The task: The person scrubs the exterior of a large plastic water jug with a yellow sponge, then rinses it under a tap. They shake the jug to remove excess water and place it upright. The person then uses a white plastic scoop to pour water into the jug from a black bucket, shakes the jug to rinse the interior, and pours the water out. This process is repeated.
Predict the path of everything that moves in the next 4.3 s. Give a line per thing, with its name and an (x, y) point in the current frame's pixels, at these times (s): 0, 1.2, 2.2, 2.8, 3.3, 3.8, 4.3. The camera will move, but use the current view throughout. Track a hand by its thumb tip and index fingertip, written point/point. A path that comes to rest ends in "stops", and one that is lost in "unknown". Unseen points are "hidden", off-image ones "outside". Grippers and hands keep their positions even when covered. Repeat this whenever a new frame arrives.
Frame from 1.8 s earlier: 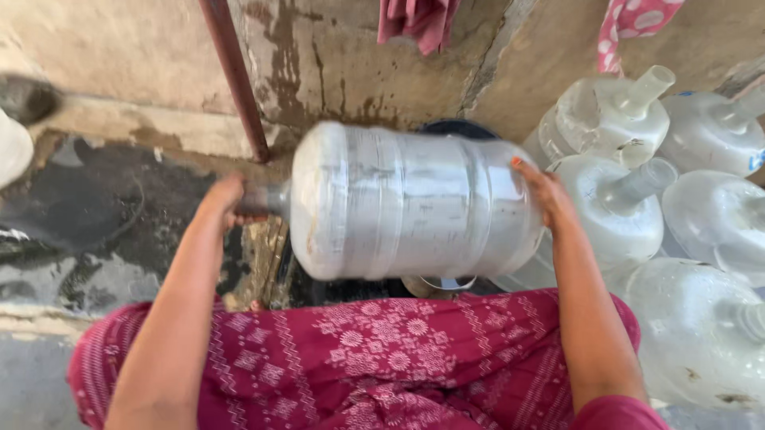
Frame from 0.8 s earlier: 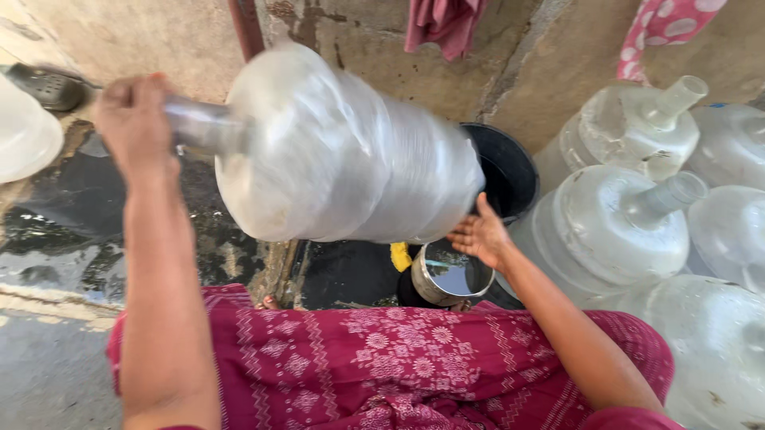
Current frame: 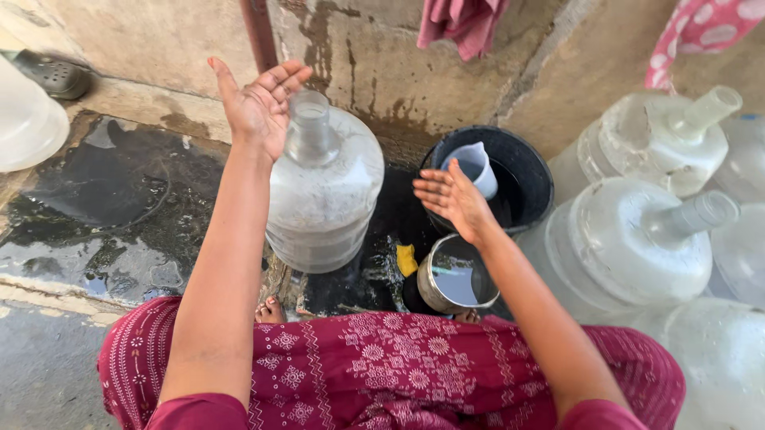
large clear plastic water jug: (320, 189) (320, 189) (359, 99) (335, 87) (319, 156) (321, 101) (336, 140)
left hand: (208, 60)/(298, 63) (463, 178)/(481, 202) (189, 159)/(199, 143) (177, 67)/(131, 21) (254, 96)/(188, 82) (182, 127)/(89, 49) (231, 99)/(181, 116)
right hand: (455, 161)/(423, 174) (487, 211)/(490, 208) outside (535, 167)/(509, 151) (449, 229)/(434, 229) (543, 169)/(522, 155) (504, 198)/(490, 198)

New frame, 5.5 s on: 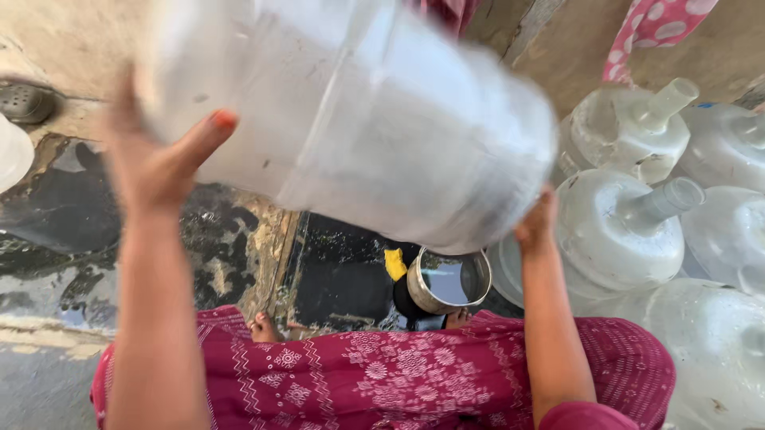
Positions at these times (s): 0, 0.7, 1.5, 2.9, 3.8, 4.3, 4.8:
large clear plastic water jug: (353, 119) (321, 115) (319, 123) (318, 128) (338, 117) (343, 205) (338, 125)
left hand: (225, 131)/(154, 65) (202, 190)/(54, 61) (188, 198)/(89, 84) (168, 109)/(133, 105) (161, 141)/(97, 80) (261, 151)/(206, 171) (171, 185)/(74, 82)
right hand: (541, 175)/(526, 169) (562, 168)/(542, 166) (583, 168)/(566, 160) (518, 176)/(512, 170) (577, 167)/(562, 172) (502, 192)/(490, 203) (599, 163)/(573, 155)

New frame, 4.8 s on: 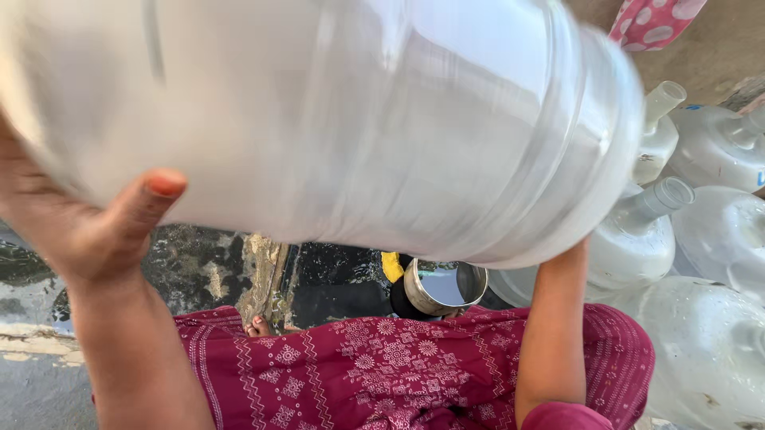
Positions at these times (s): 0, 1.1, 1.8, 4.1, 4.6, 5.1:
large clear plastic water jug: (335, 125) (328, 178) (345, 123) (493, 103) (466, 128) (483, 165)
left hand: (169, 180)/(78, 80) (243, 139)/(185, 141) (231, 126)/(159, 84) unknown
right hand: (594, 165)/(568, 156) (478, 209)/(463, 216) (512, 185)/(495, 188) (453, 178)/(443, 170) (482, 213)/(474, 205) (488, 226)/(479, 217)

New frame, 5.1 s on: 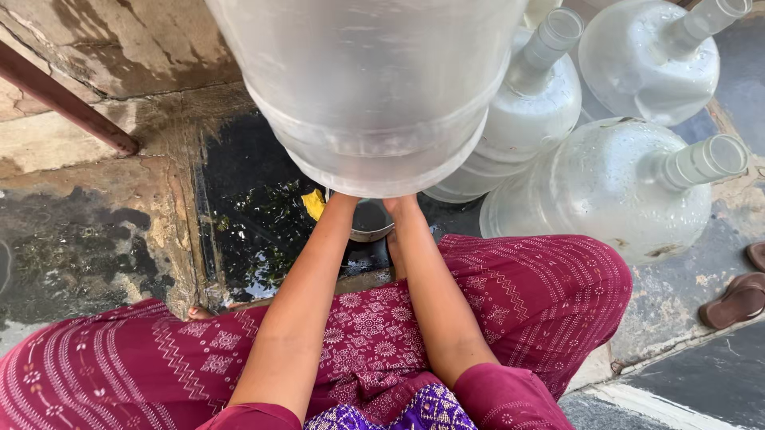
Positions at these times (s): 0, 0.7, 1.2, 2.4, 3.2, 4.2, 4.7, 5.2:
large clear plastic water jug: (368, 84) (374, 36) (378, 30) (378, 13) (363, 10) (75, 74) (233, 168) (233, 168)
white plastic scoop with handle: (336, 96) (336, 96) (336, 96) (336, 96) (336, 96) (336, 96) (336, 96) (318, 88)
left hand: (391, 165)/(346, 128) (385, 166)/(342, 131) (394, 152)/(356, 115) (380, 148)/(350, 117) (374, 137)/(351, 112) (287, 67)/(293, 65) (154, 103)/(222, 82) (179, 107)/(166, 112)
right hand: (397, 153)/(387, 145) (386, 122)/(370, 106) (381, 127)/(370, 117) (391, 123)/(374, 107) (375, 129)/(364, 119) (359, 159)/(360, 167) (369, 206)/(366, 195) (329, 129)/(324, 108)

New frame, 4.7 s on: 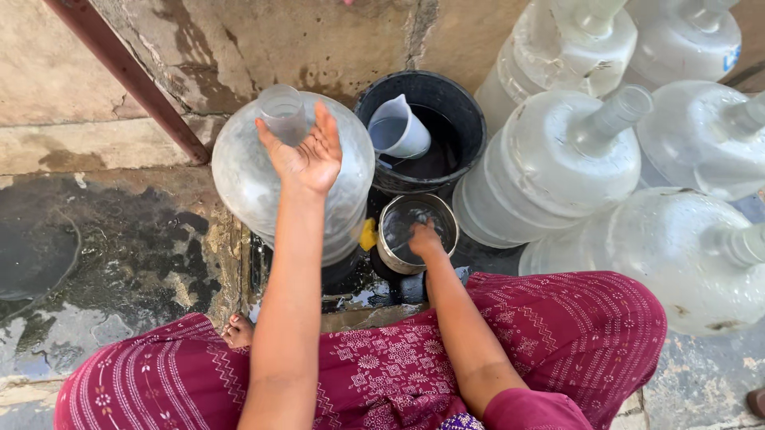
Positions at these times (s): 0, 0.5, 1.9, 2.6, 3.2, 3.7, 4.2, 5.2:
white plastic scoop with handle: (398, 129) (387, 119) (362, 76) (306, 75) (304, 64) (294, 62) (340, 62) (308, 158)
left hand: (254, 120)/(314, 108) (281, 127)/(265, 129) (314, 152)/(252, 119) (317, 149)/(260, 119) (319, 150)/(258, 117) (320, 150)/(259, 119) (291, 169)/(256, 138) (249, 252)/(268, 261)
right hand: (413, 234)/(411, 222) (388, 158)/(386, 137) (392, 98)/(408, 76) (342, 109)/(357, 77) (342, 102)/(348, 65) (336, 116)/(345, 78) (362, 108)/(379, 83) (235, 137)/(250, 87)

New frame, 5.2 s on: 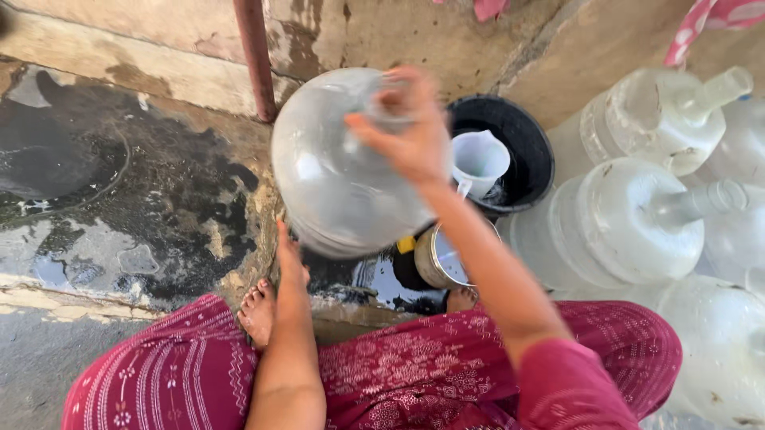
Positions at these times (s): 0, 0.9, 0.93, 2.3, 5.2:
large clear plastic water jug: (355, 165) (326, 103) (323, 104) (332, 80) (446, 74)
left hand: (281, 227)/(292, 240) (203, 215)/(211, 188) (205, 213)/(213, 185) (83, 25)/outside unknown
right hand: (359, 124)/(395, 82) outside outside (528, 156)/(506, 144) (398, 155)/(374, 139)

